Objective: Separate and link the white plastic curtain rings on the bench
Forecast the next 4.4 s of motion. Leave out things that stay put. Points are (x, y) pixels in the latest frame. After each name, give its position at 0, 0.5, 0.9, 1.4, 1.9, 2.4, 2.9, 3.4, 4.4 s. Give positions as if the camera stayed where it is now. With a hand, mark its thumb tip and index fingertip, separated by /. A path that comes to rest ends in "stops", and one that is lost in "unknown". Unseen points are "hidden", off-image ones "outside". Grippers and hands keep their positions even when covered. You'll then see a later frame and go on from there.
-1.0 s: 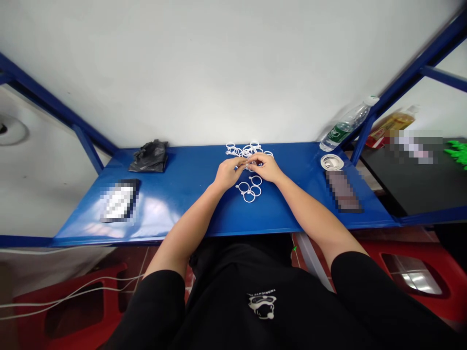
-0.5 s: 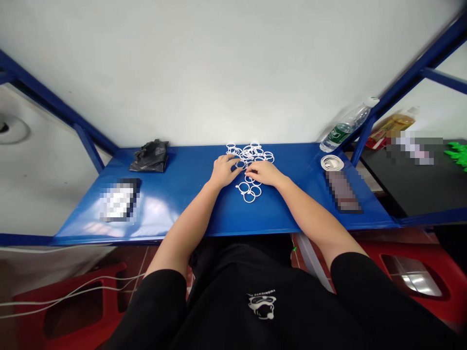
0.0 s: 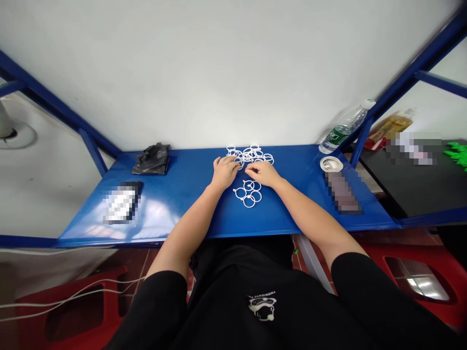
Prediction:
white plastic curtain ring: (239, 163) (253, 168) (250, 168) (245, 167) (247, 169) (251, 168) (242, 182) stops
left hand: (238, 166)/(240, 167) (248, 171)/(251, 168) (248, 170)/(248, 168) (244, 166)/(244, 167) (246, 168)/(244, 170) (237, 167)/(237, 168) (247, 175)/(245, 178) (242, 167)/(243, 165) (241, 165)/(242, 165)
right hand: (246, 171)/(244, 172) (251, 165)/(243, 163) (252, 167)/(242, 161) (250, 165)/(244, 165) (249, 167)/(244, 168) (254, 166)/(250, 165) (254, 170)/(246, 168) (247, 167)/(242, 161) (254, 161)/(251, 160)

